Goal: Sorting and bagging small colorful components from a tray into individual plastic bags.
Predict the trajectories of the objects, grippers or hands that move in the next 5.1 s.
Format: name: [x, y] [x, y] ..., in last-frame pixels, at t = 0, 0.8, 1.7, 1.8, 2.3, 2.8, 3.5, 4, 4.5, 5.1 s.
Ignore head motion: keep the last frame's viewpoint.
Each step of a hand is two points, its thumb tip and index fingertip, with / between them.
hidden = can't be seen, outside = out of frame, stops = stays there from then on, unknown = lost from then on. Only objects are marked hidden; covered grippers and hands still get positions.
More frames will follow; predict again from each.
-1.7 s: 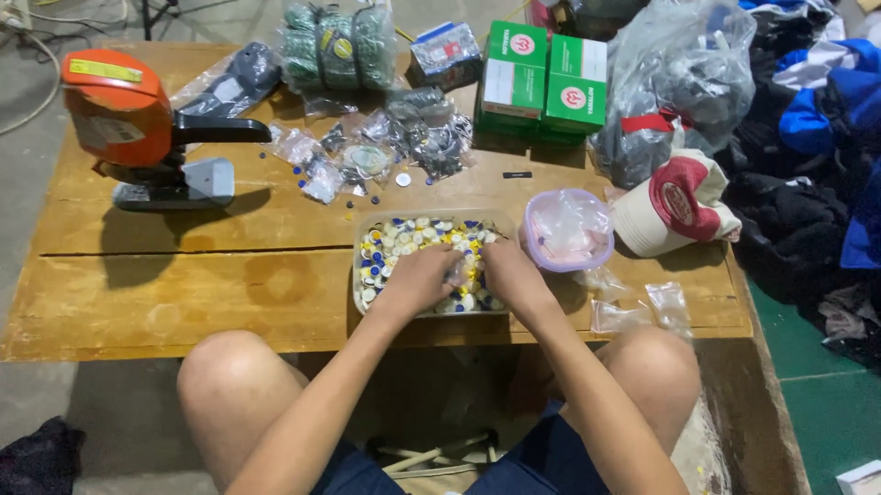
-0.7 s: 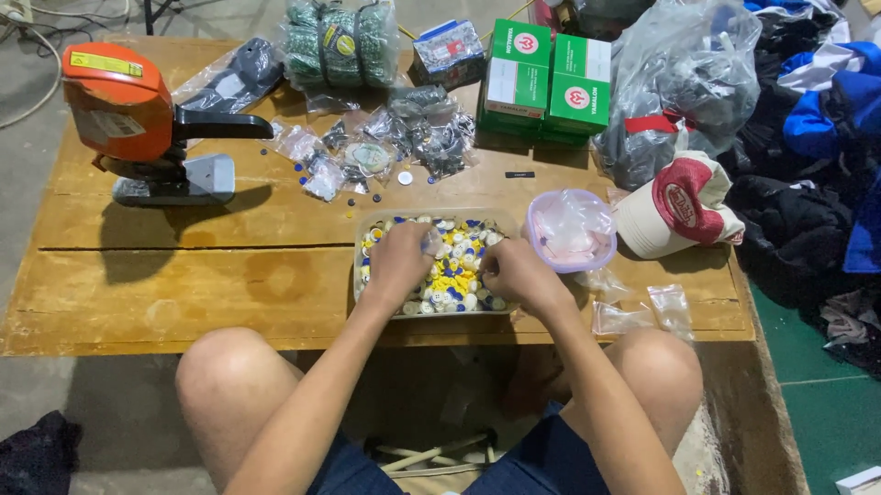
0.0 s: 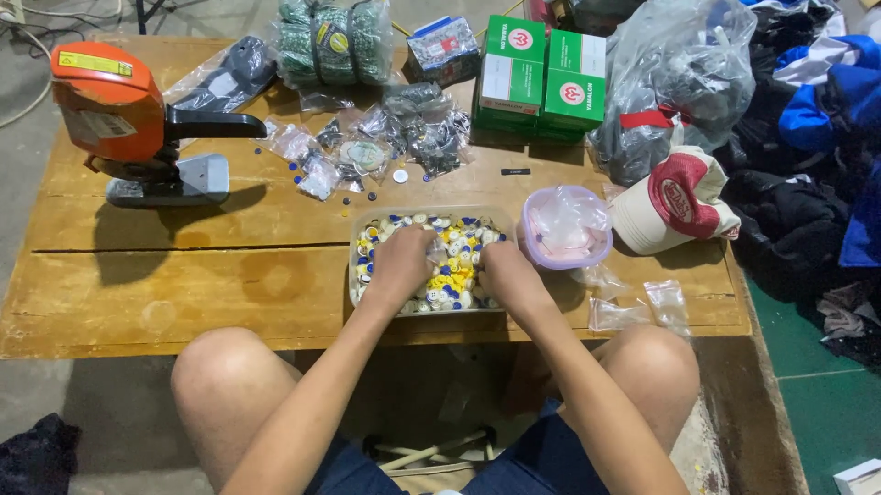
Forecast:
small clear plastic bag: [436, 250] [446, 253] [427, 234] [427, 232] [426, 233] [436, 242] [431, 235] [407, 221] [416, 222] hidden
few blue buttons: hidden [464, 245] [459, 232] [459, 229] [465, 224] [448, 232] hidden hidden hidden hidden
left hand: [422, 263]/[434, 248] [454, 260]/[456, 254] [450, 234]/[453, 226] [451, 232]/[452, 226] [449, 233]/[444, 223] [452, 249]/[450, 233] [445, 238]/[448, 230] [427, 221]/[418, 222] [416, 245]/[433, 230] [430, 240]/[442, 225]
right hand: [483, 278]/[483, 273] [463, 252]/[460, 247] [469, 240]/[455, 219] [469, 239]/[453, 219] [460, 227]/[461, 217] [451, 238]/[444, 224] [454, 231]/[446, 217] [451, 268]/[442, 243] [452, 264]/[453, 256] [464, 248]/[464, 240]

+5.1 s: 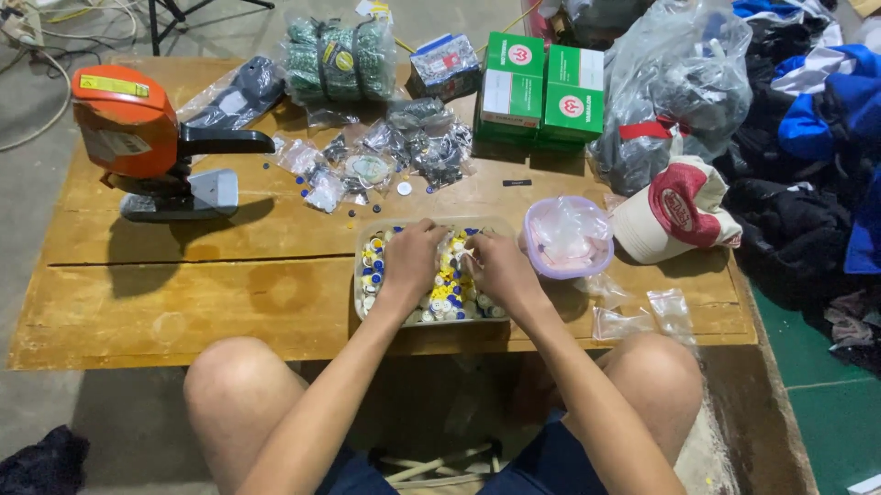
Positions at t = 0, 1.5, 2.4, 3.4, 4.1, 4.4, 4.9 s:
left hand: [434, 251]/[446, 237] [445, 255]/[440, 247] [418, 258]/[427, 242] [433, 276]/[447, 261] [426, 258]/[433, 241] [427, 268]/[435, 259] [432, 268]/[439, 260]
right hand: [466, 259]/[467, 251] [485, 268]/[483, 259] [469, 268]/[471, 262] [465, 256]/[463, 241] [474, 251]/[465, 238] [474, 256]/[467, 244] [474, 263]/[474, 255]

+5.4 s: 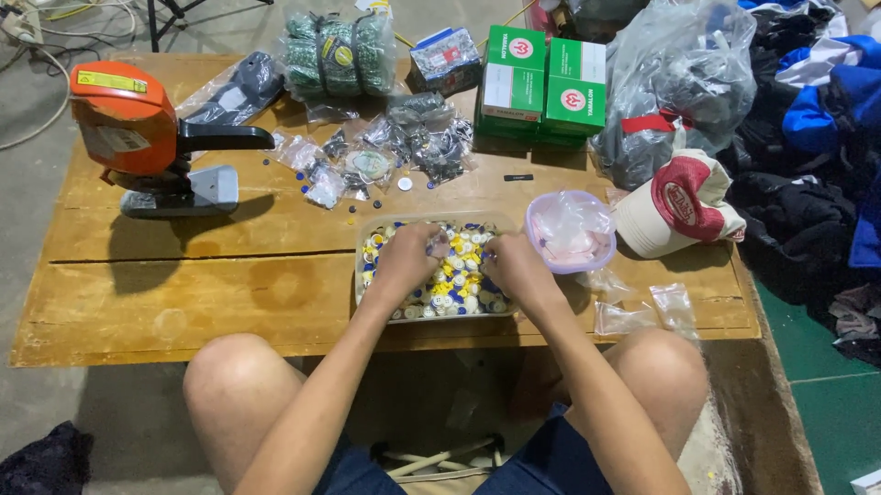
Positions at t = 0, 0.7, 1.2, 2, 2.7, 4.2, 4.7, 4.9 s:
small clear plastic bag: [438, 246] [444, 255] [437, 240] [430, 233] [431, 231] [402, 218] [394, 279] [402, 274]
left hand: [436, 257]/[446, 242] [441, 263]/[453, 253] [444, 246]/[447, 231] [453, 229]/[455, 224] [455, 238]/[452, 214] [432, 215]/[427, 224] [398, 295]/[398, 275] [402, 296]/[403, 275]
right hand: [491, 268]/[485, 258] [487, 265]/[489, 259] [469, 247]/[469, 244] [456, 236]/[457, 226] [457, 233]/[455, 223] [446, 269]/[442, 256] [423, 292]/[419, 276] [430, 289]/[423, 277]

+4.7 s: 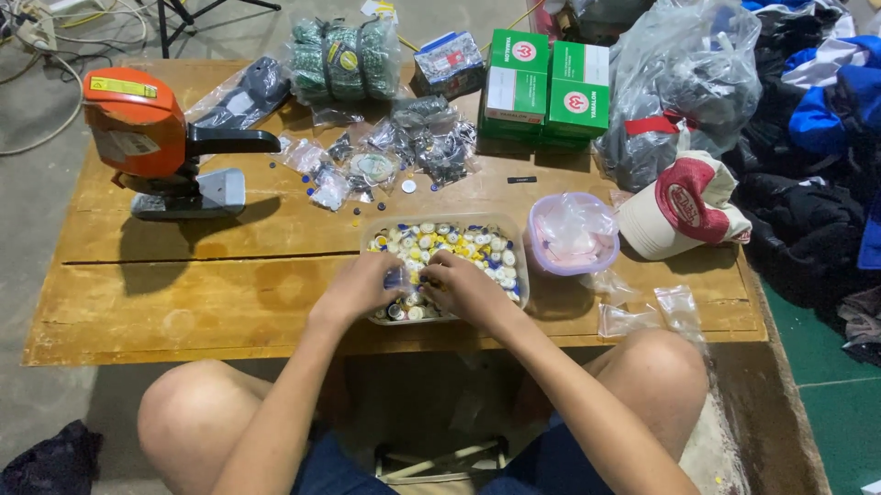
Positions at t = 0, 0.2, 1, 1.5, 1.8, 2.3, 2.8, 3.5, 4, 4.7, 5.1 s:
small clear plastic bag: [396, 279] [405, 275] [417, 264] [420, 273] [420, 269] [425, 256] [411, 240] [422, 257] [432, 263] [431, 265] [420, 254]
left hand: [400, 295]/[400, 275] [405, 297]/[406, 276] [414, 277]/[423, 259] [411, 287]/[419, 272] [415, 286]/[420, 272] [433, 264]/[434, 252] [410, 251]/[420, 228] [415, 266]/[421, 255] [423, 275]/[431, 261] [424, 279]/[436, 257] [415, 263]/[423, 242]
right hand: [426, 292]/[422, 277] [433, 290]/[426, 277] [448, 272]/[444, 266] [443, 281]/[435, 278] [442, 282]/[437, 277] [446, 261]/[444, 247] [460, 251]/[446, 244] [462, 259]/[453, 240] [465, 254]/[452, 234] [464, 240]/[454, 232] [453, 243]/[451, 238]

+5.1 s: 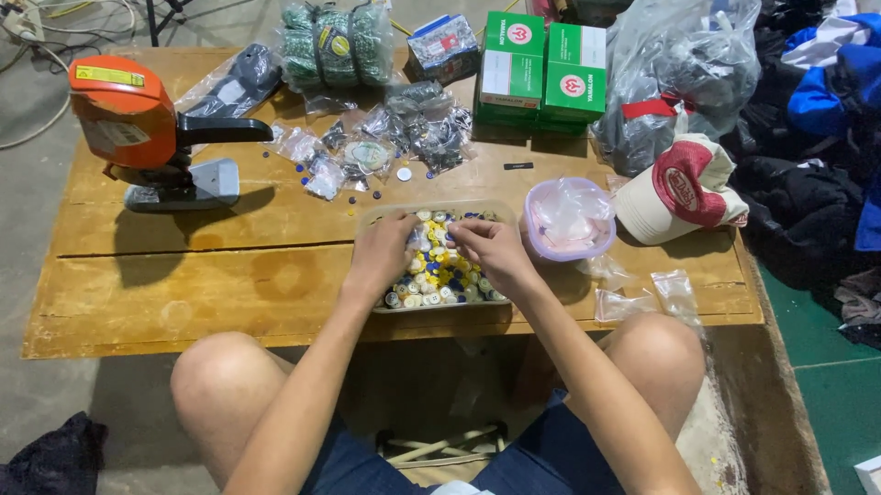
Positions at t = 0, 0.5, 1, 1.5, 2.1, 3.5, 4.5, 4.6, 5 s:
small clear plastic bag: [416, 241] [427, 254] [428, 240] [414, 227] [417, 229] [430, 259] [420, 232] stops
left hand: [411, 250]/[419, 229] [420, 268]/[427, 256] [427, 251]/[438, 230] [435, 230]/[434, 224] [439, 232]/[437, 222] [429, 267]/[431, 254] [438, 234]/[440, 224] stops
right hand: [448, 228]/[446, 224] [446, 228]/[442, 221] [448, 224]/[446, 209] [447, 230]/[443, 211] [445, 227]/[445, 210] [452, 266]/[442, 263] [449, 238]/[443, 232] [449, 238]/[444, 231] [447, 235]/[444, 222]

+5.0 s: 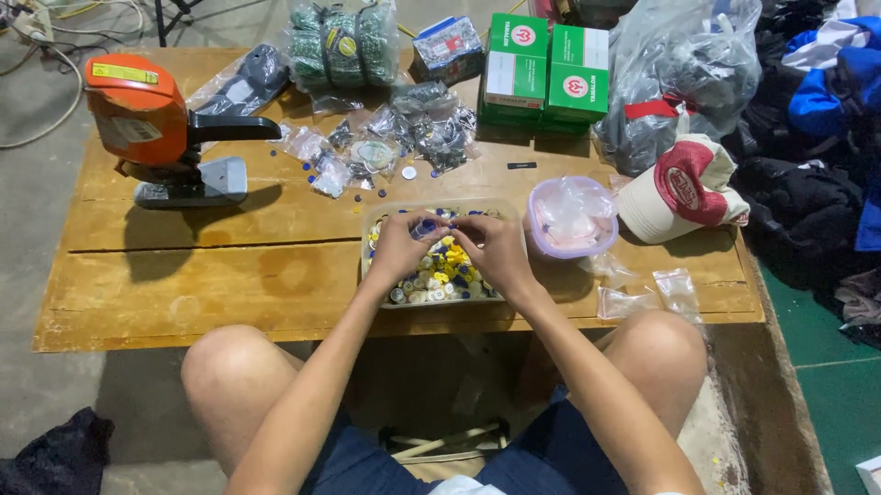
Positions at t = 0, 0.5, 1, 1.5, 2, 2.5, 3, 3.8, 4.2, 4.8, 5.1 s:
small clear plastic bag: [428, 227] [425, 230] [429, 231] [431, 249] [430, 247] [437, 260] [438, 270] [426, 228] [422, 226] [435, 239] [433, 230]
left hand: [446, 230]/[448, 221] [444, 241]/[446, 222] [451, 237]/[448, 232] [433, 267]/[431, 247] [428, 260]/[438, 240] [438, 276]/[449, 257] [437, 289]/[443, 269] [450, 239]/[453, 227] [449, 239]/[450, 226] [460, 253]/[459, 236] [454, 245]/[448, 234]
right hand: [453, 231]/[450, 219] [450, 225]/[450, 215] [455, 223]/[444, 214] [456, 258]/[453, 251] [460, 262]/[450, 252] [471, 281]/[461, 272] [465, 292]/[449, 285] [450, 243]/[452, 229] [449, 239]/[451, 226] [446, 232]/[444, 221] [453, 220]/[447, 209]

